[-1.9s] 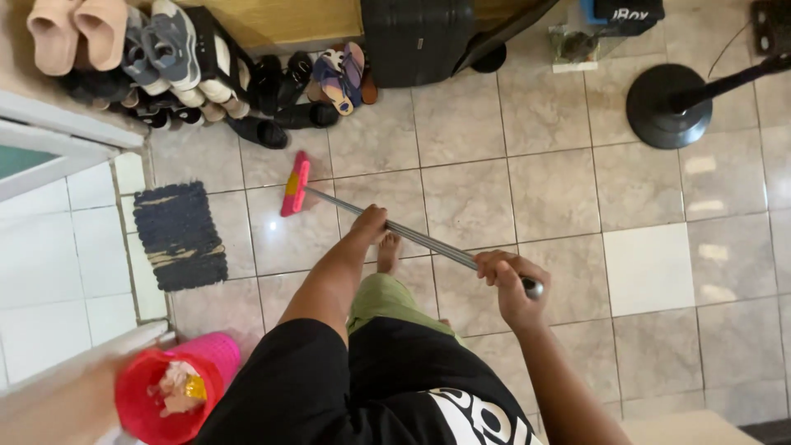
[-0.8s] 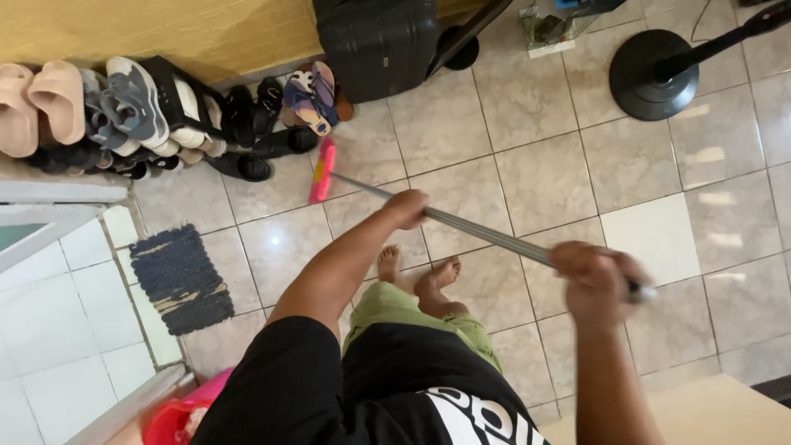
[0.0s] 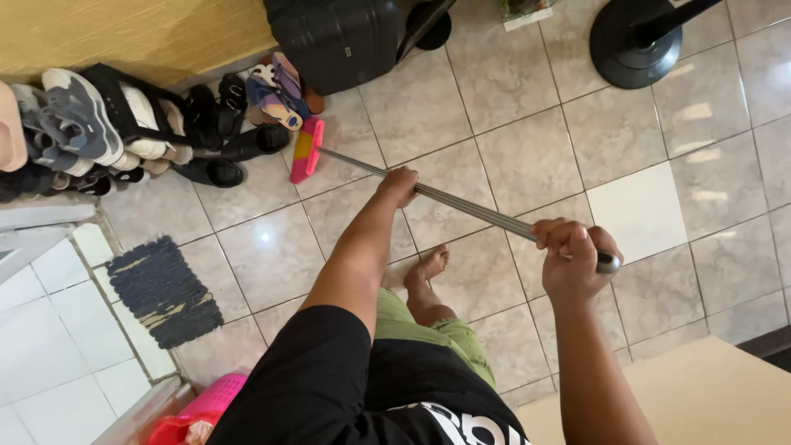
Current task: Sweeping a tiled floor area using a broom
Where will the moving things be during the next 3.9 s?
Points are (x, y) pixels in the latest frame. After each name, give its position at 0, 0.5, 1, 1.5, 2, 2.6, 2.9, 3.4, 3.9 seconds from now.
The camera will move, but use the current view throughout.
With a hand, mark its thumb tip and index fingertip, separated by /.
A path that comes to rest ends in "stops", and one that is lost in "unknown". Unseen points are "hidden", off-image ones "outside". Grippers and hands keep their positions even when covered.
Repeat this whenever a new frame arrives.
pink broom with metal handle: (435, 195) (492, 200) (462, 195) (509, 229) (496, 243) (477, 235) (510, 246) (484, 200) (532, 198)
left hand: (418, 192)/(413, 186) (471, 193)/(468, 193) (440, 187)/(438, 184) (479, 214)/(481, 211) (463, 218)/(466, 218) (455, 210)/(457, 206) (484, 228)/(484, 221) (457, 190)/(453, 182) (499, 187)/(499, 179)
right hand: (580, 232)/(570, 260) (651, 275)/(651, 305) (601, 267)/(600, 294) (653, 324)/(650, 357) (718, 422)/(694, 411) (580, 345)/(560, 365) (634, 385)/(615, 409) (604, 286)/(589, 307) (663, 288)/(646, 313)

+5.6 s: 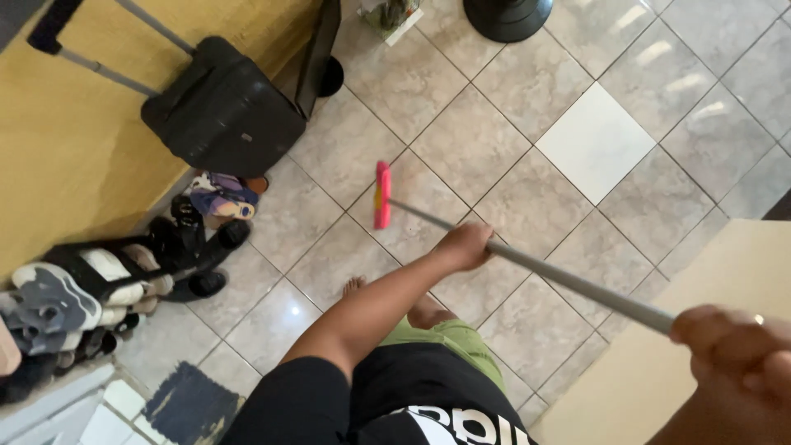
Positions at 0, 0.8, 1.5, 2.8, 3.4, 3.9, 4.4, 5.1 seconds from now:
pink broom with metal handle: (509, 253) (368, 332) (371, 431) outside outside outside outside outside
left hand: (492, 247)/(485, 247) (377, 306)/(374, 308) (375, 373)/(370, 365) outside (332, 404)/(339, 397) outside outside outside
right hand: (743, 337)/(735, 338) (396, 426)/outside outside outside outside outside outside outside

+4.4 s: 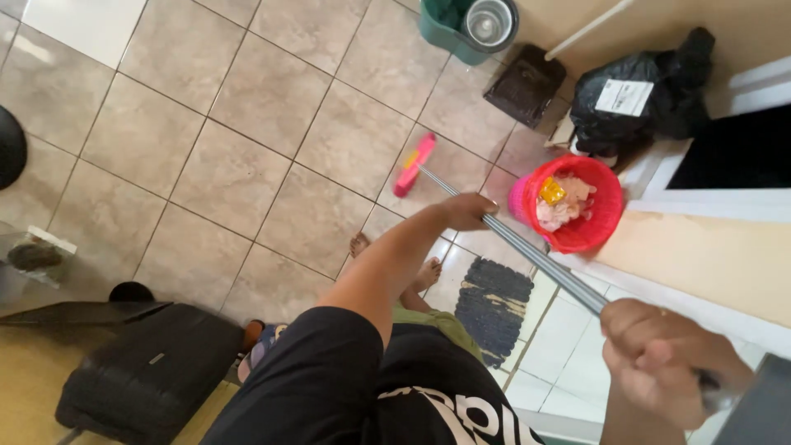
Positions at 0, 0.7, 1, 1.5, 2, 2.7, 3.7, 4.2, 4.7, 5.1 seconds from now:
pink broom with metal handle: (504, 232) (497, 199) (518, 209) (549, 246) (543, 226) (618, 257) (488, 142) (538, 165) (504, 134) (473, 120)
left hand: (489, 228)/(488, 223) (464, 194)/(459, 186) (501, 205)/(499, 198) (515, 240)/(515, 234) (518, 224)/(513, 214) (594, 259)/(583, 254) (469, 150)/(462, 149) (536, 187)/(531, 185) (488, 153)/(482, 151) (450, 133)/(446, 129)
right hand: (658, 359)/(647, 357) (675, 332)/(716, 333) unknown

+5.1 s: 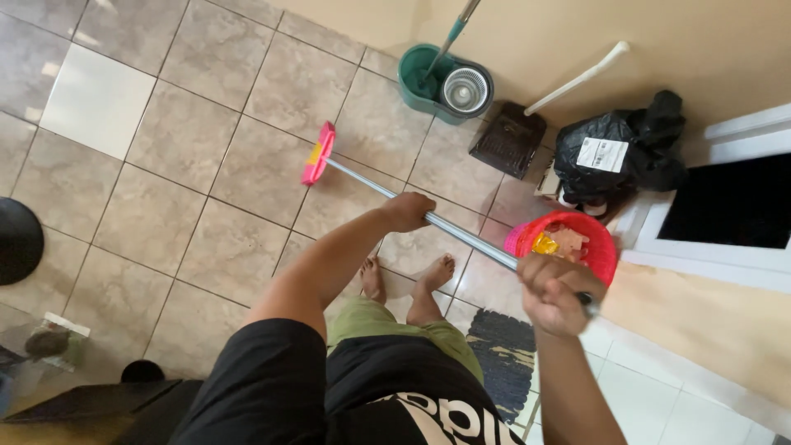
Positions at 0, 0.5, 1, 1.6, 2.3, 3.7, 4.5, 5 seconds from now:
pink broom with metal handle: (447, 227) (587, 264) (538, 226) (501, 202) (561, 189) (557, 224) (498, 184) (595, 240)
left hand: (432, 223)/(429, 219) (570, 264)/(556, 263) (515, 229)/(509, 225) (471, 205)/(464, 201) (531, 194)/(531, 193) (543, 246)/(541, 245) (472, 195)/(466, 189) (559, 247)/(555, 246)
right hand: (555, 292)/(556, 307) (710, 362)/(719, 356) (676, 283)/(677, 300) (622, 246)/(627, 262) (687, 224)/(689, 242) (584, 203)/(594, 241) (612, 218)/(618, 240) outside

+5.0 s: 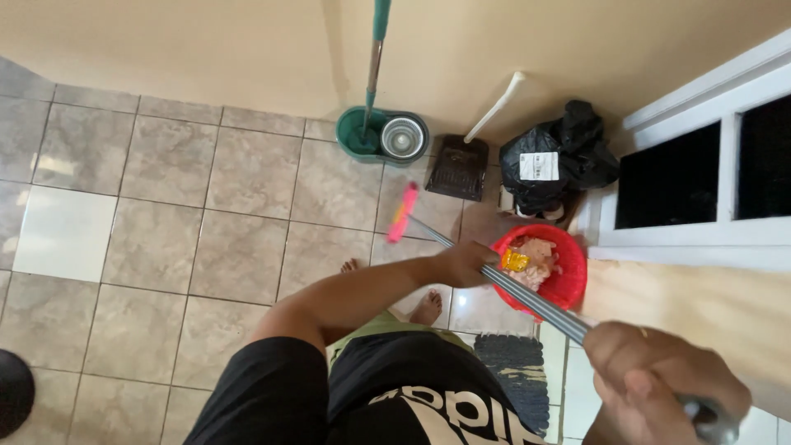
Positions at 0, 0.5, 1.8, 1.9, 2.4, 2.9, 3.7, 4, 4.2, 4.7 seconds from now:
pink broom with metal handle: (504, 283) (534, 289) (411, 200) (398, 193) (341, 197) (334, 175) (305, 151) (298, 140) (303, 122) (305, 133)
left hand: (498, 280)/(496, 278) (525, 284)/(521, 284) (419, 206)/(415, 203) (415, 201)/(413, 198) (352, 205)/(349, 202) (353, 181)/(348, 179) (332, 164)/(328, 160) (322, 158)/(317, 153) (331, 142)/(327, 138) (342, 130)/(335, 139)
right hand: (629, 380)/(628, 389) (560, 340)/(586, 366) (436, 219)/(457, 220) (404, 200)/(426, 208) (362, 197)/(383, 211) (342, 178)/(373, 199) (261, 144)/(300, 158) (279, 113)/(312, 128) (296, 97)/(333, 111) (258, 163)/(293, 153)

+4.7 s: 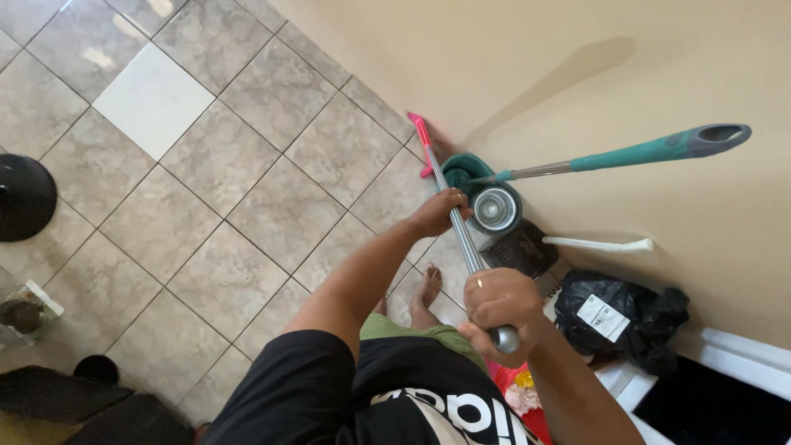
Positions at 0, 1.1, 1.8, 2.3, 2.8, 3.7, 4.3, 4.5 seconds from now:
pink broom with metal handle: (462, 232) (491, 281) (393, 261) (447, 348) (444, 365) outside outside outside
left hand: (473, 212)/(461, 214) (484, 275)/(478, 272) (386, 248)/(383, 245) (451, 327)/(447, 320) (445, 341)/(441, 336) (491, 419)/(495, 415) outside (488, 429)/(485, 425)
right hand: (458, 323)/(494, 332) (567, 361)/(586, 385) (446, 318)/(456, 336) outside outside outside outside outside

